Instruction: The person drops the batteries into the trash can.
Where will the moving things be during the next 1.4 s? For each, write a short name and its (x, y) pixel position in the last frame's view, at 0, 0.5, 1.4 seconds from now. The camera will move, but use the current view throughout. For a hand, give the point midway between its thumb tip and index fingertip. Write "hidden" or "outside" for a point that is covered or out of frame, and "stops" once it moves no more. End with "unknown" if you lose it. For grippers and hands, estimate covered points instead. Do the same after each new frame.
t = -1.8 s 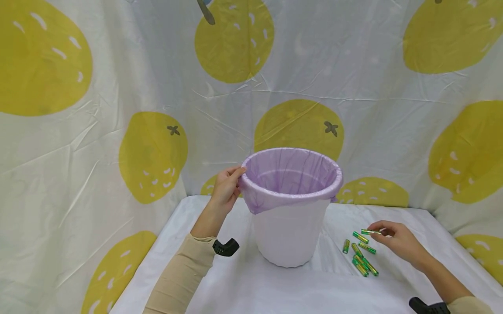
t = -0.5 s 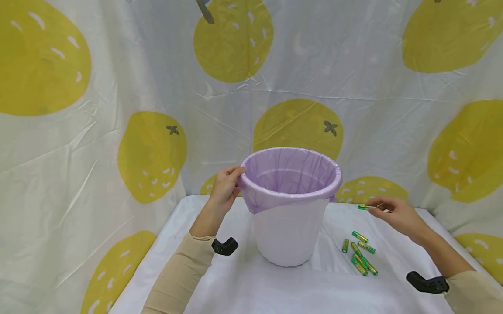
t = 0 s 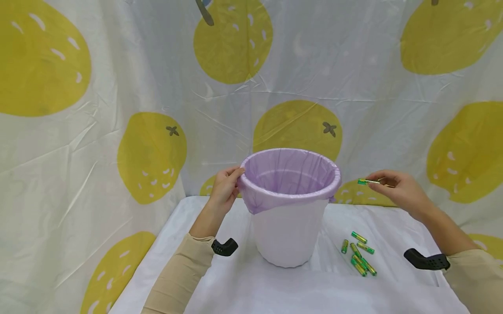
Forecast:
green and gold battery: (367, 181) (354, 165) (312, 155)
right hand: (376, 184) (362, 167) (318, 155)

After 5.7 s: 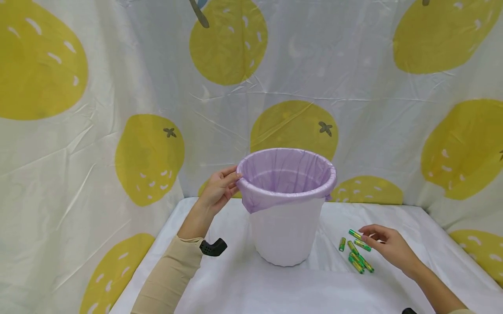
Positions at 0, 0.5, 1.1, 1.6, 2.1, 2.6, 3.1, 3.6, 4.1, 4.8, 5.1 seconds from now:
green and gold battery: (367, 265) (367, 265) (363, 262) (365, 260) (366, 255) (363, 240) (361, 232) (362, 224) (360, 217) (359, 201) (357, 192)
right hand: (366, 236) (369, 255) (371, 265) (374, 262) (375, 256) (372, 241) (371, 233) (372, 225) (370, 217) (371, 202) (370, 193)

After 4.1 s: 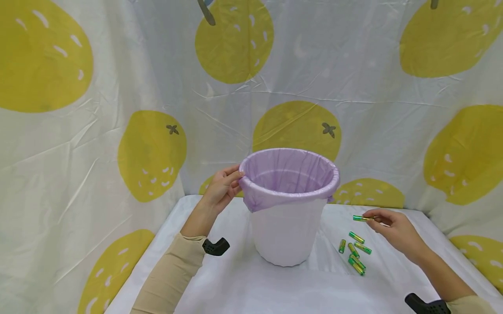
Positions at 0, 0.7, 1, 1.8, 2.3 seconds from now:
green and gold battery: (362, 219) (361, 203) (360, 194) (348, 166) (328, 159)
right hand: (372, 220) (373, 205) (372, 196) (360, 168) (338, 160)

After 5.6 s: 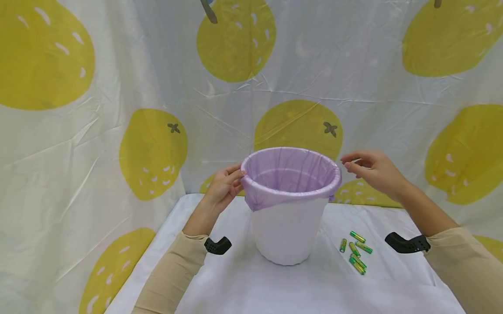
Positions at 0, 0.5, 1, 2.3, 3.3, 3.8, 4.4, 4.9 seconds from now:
green and gold battery: (364, 248) (364, 248) (364, 248) (364, 248) (365, 247) (367, 245) (368, 238) (368, 224)
right hand: (349, 165) (358, 175) (360, 198) (372, 238) (373, 249) (373, 246) (373, 239) (374, 225)

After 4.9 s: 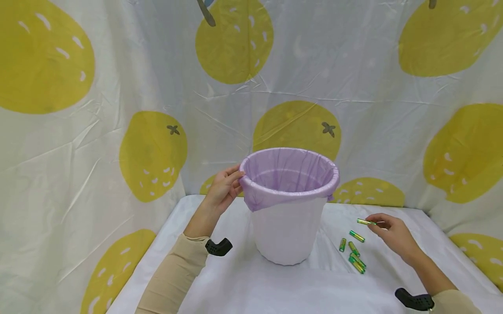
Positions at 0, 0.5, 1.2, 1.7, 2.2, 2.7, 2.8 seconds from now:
green and gold battery: (365, 222) (365, 207) (361, 185) (355, 168) (333, 158) (324, 152) (321, 151)
right hand: (373, 224) (373, 208) (373, 187) (367, 168) (344, 158) (333, 152) (331, 151)

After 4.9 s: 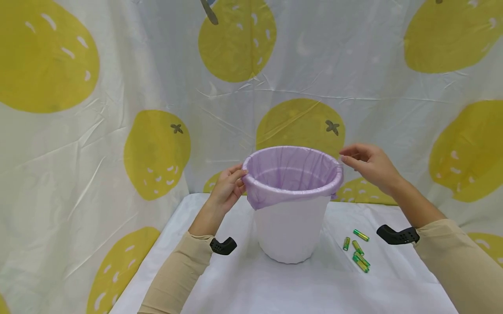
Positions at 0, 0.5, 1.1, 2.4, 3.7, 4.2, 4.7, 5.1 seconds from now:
green and gold battery: (361, 235) (361, 235) (361, 235) (361, 235) (359, 234) (361, 233) (365, 229) (364, 221)
right hand: (348, 157) (359, 168) (364, 180) (366, 213) (368, 235) (369, 232) (373, 227) (372, 221)

